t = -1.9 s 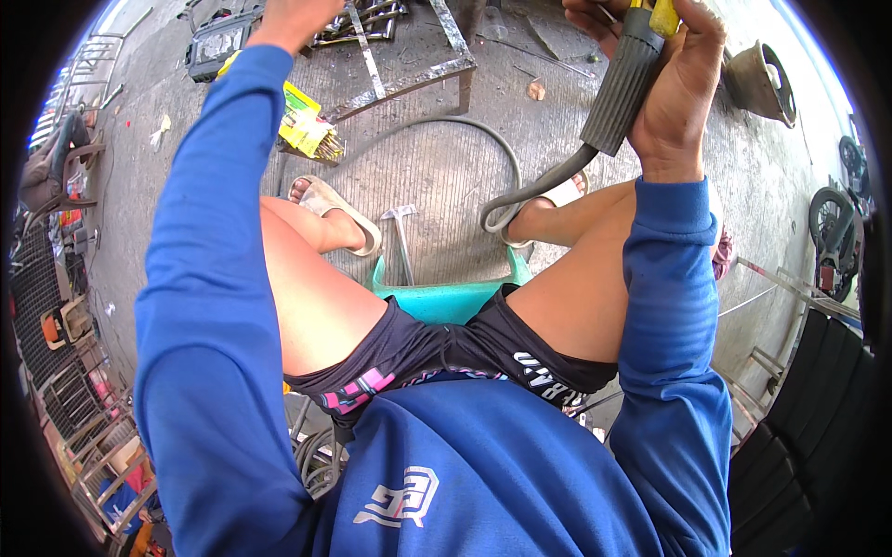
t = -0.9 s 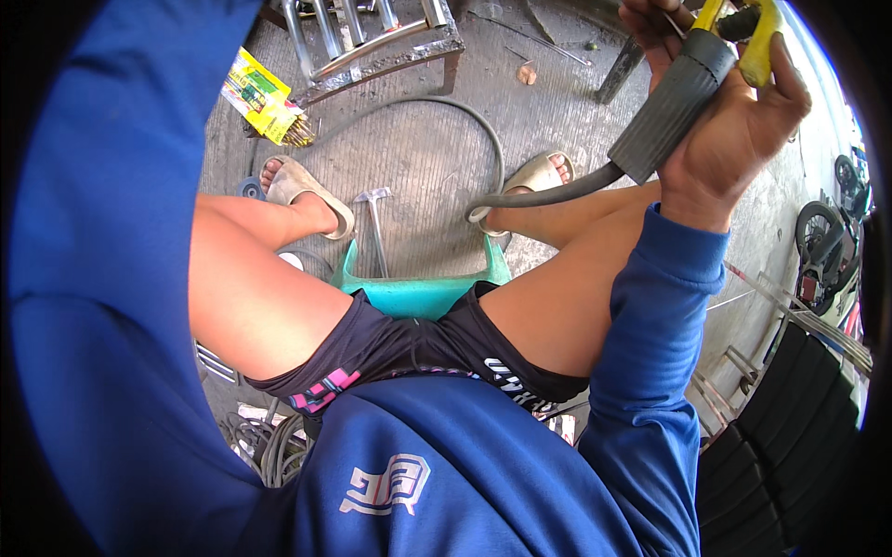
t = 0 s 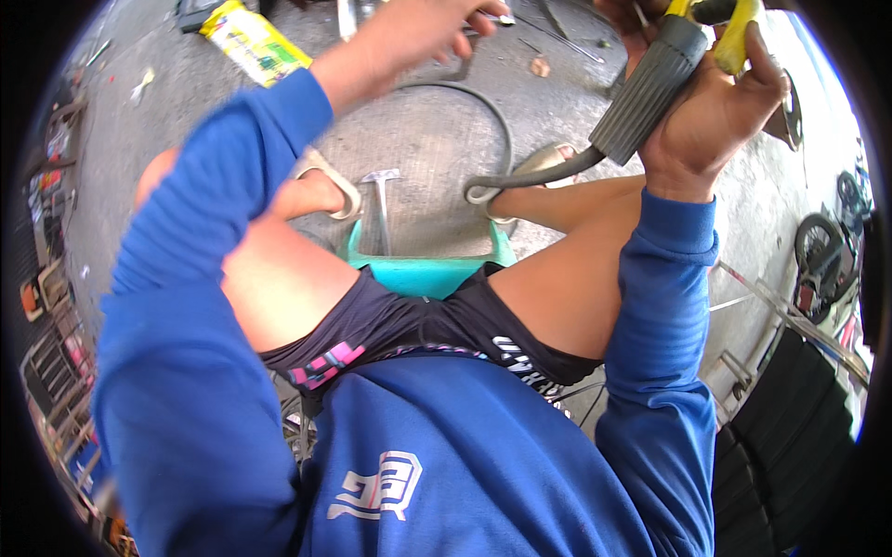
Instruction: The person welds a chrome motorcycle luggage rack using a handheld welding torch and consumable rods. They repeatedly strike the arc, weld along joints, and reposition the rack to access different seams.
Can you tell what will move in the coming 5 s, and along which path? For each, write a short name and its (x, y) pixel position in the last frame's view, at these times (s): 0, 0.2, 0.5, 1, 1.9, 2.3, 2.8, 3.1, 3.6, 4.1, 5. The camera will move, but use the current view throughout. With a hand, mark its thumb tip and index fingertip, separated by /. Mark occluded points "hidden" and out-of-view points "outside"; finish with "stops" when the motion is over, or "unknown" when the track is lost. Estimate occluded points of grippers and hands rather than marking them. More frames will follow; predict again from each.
yellow electrode holder with black grip and cable: (675, 45) (527, 65) (473, 105) (460, 98) (459, 105) (457, 102) (459, 102) (458, 102) (454, 100) stops
thin welding rod: hidden (488, 49) (408, 60) (389, 97) (371, 93) (375, 96) (375, 100) (373, 93) stops
left hand: outside/(496, 28) (431, 13)/(469, 31) (375, 52)/(396, 56) (400, 113)/(408, 122) (381, 120)/(383, 132) (385, 122)/(385, 126) (383, 121)/(382, 131) (379, 120)/(379, 134) (381, 121)/(381, 135) (381, 123)/(381, 133) (377, 117)/(381, 133)
right hand: (805, 83)/outside (633, 30)/outside (442, 51)/outside (395, 129)/(473, 47) (405, 142)/(459, 63) (402, 144)/(456, 61) (403, 145)/(460, 66) (408, 143)/(461, 71) (404, 141)/(458, 64) stops

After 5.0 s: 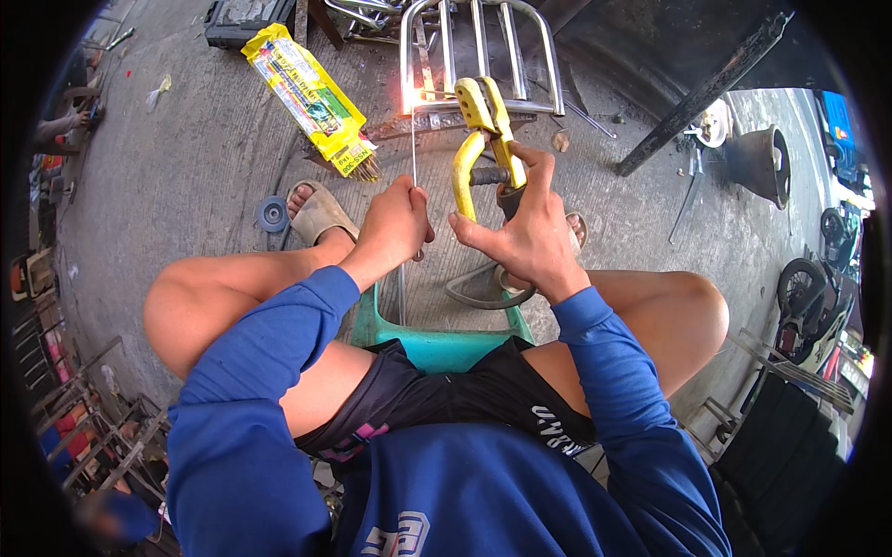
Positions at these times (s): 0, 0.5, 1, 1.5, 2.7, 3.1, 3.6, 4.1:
left hand: (420, 189)/(421, 205) (420, 191)/(422, 205) (422, 188)/(424, 205) (422, 186)/(425, 206) (419, 193)/(426, 205) (420, 195)/(426, 207) (426, 217)/(425, 205) (426, 194)/(422, 203)
right hand: (459, 222)/(517, 150) (452, 227)/(509, 150) stops

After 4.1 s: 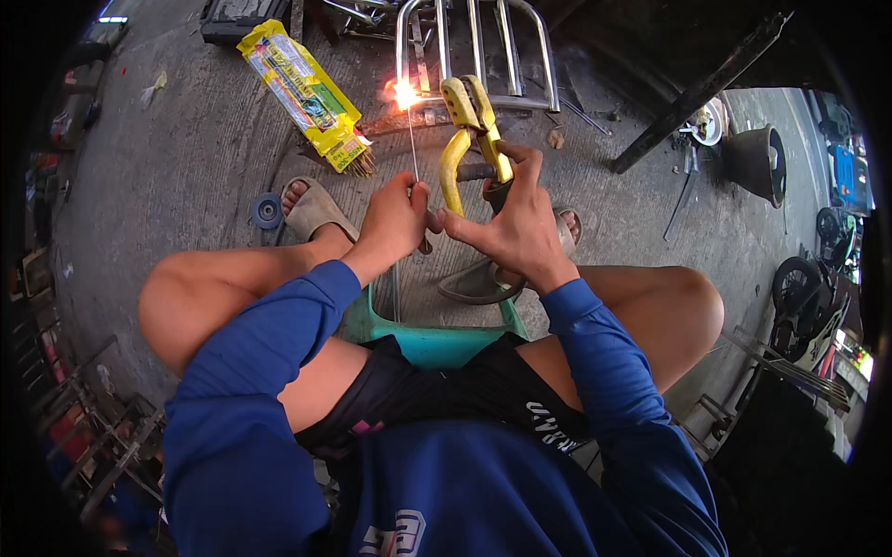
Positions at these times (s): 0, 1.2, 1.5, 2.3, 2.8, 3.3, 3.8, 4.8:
left hand: (423, 189)/(418, 198) (427, 193)/(431, 197) (427, 186)/(427, 197) (432, 186)/(435, 195) (428, 184)/(432, 197) (429, 183)/(434, 194) (434, 183)/(439, 192) (445, 208)/(447, 190)

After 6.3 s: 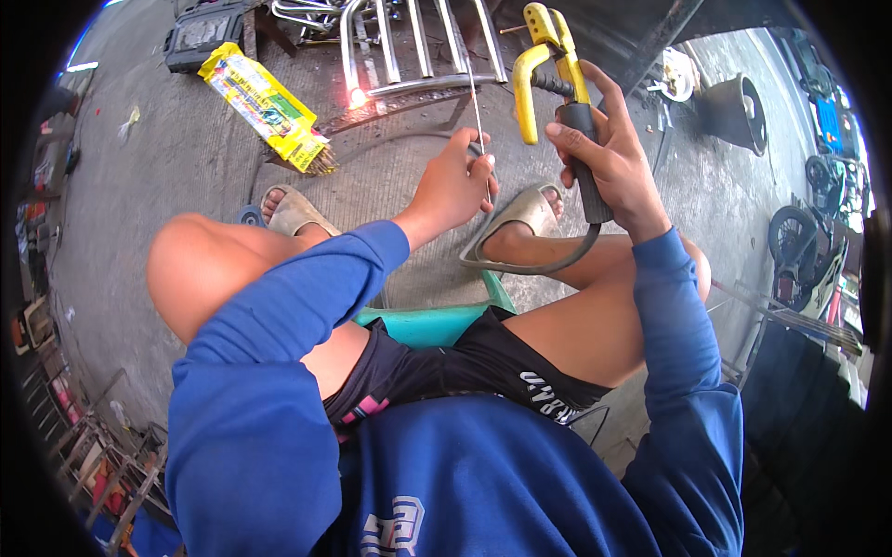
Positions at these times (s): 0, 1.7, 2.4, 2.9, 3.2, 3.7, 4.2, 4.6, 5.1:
yellow electrode holder with black grip and cable: (576, 109) (561, 144) stops
thin welding rod: (477, 114) (500, 103) (499, 102) (498, 101) hidden hidden hidden (499, 100) (499, 101)
left hand: (491, 158)/(486, 147) (515, 164)/(521, 149) (521, 162)/(520, 151) (527, 161)/(517, 149) (526, 161)/(527, 154) (515, 168)/(521, 152) (526, 160)/(519, 152) (511, 166)/(516, 146) (515, 163)/(518, 151)
right hand: (544, 128)/(580, 70) (547, 150)/(569, 138) (547, 150)/(567, 137) (545, 151)/(563, 137) (548, 149)/(567, 135) (546, 149)/(565, 136) stops

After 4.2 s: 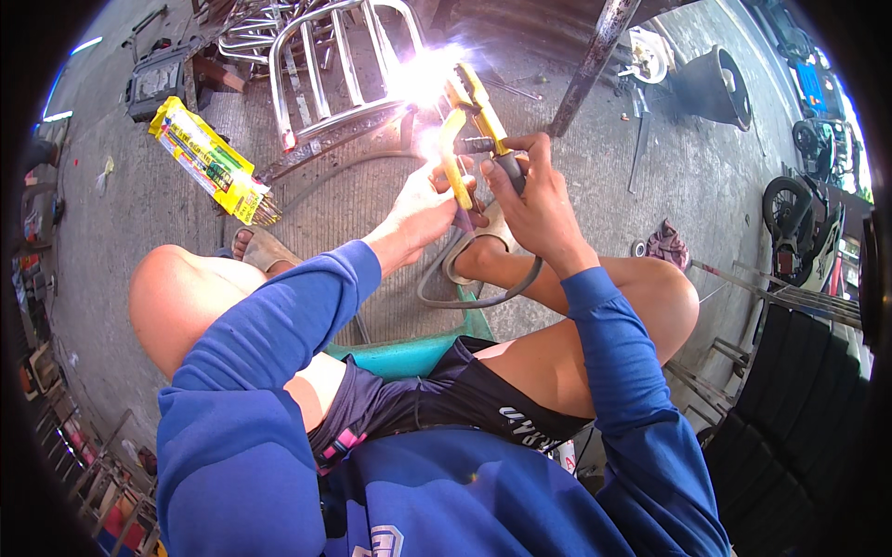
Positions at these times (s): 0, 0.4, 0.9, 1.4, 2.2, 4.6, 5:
left hand: (475, 179)/(471, 170) (461, 188)/(468, 163) (466, 183)/(470, 168) (462, 190)/(469, 165) (473, 181)/(470, 168) (451, 188)/(464, 165) (450, 188)/(464, 166)

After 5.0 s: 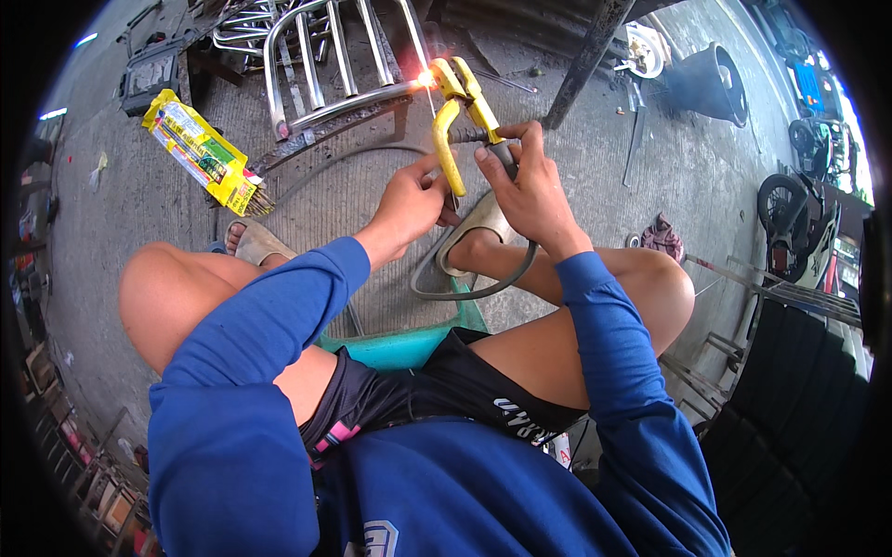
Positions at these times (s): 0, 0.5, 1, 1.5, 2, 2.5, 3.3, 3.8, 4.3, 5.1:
chrome luggage rack: (339, 46) (339, 46) (339, 46) (339, 46) (339, 46) (339, 46) (339, 46) (339, 46) (303, 98) (358, 61)
yellow electrode holder with black grip and cable: (498, 143) (494, 144) (494, 144) (494, 144) (492, 144) (493, 145) (563, 113) (612, 134) (647, 123) (696, 109)
left hand: (444, 178)/(457, 157) (442, 178)/(453, 160) (443, 178)/(452, 160) (440, 177)/(451, 156) (441, 179)/(448, 158) (443, 171)/(453, 162) (350, 65)/(365, 82) (291, 15)/(301, 51) (342, 32)/(309, 36) (374, 54)/(329, 11)
right hand: (482, 155)/(507, 136) (480, 156)/(503, 137) (483, 153)/(505, 135) (480, 154)/(505, 136) (479, 157)/(500, 139) (481, 154)/(503, 137) (533, 78)/(576, 57) (632, 21)/(637, 34) unknown

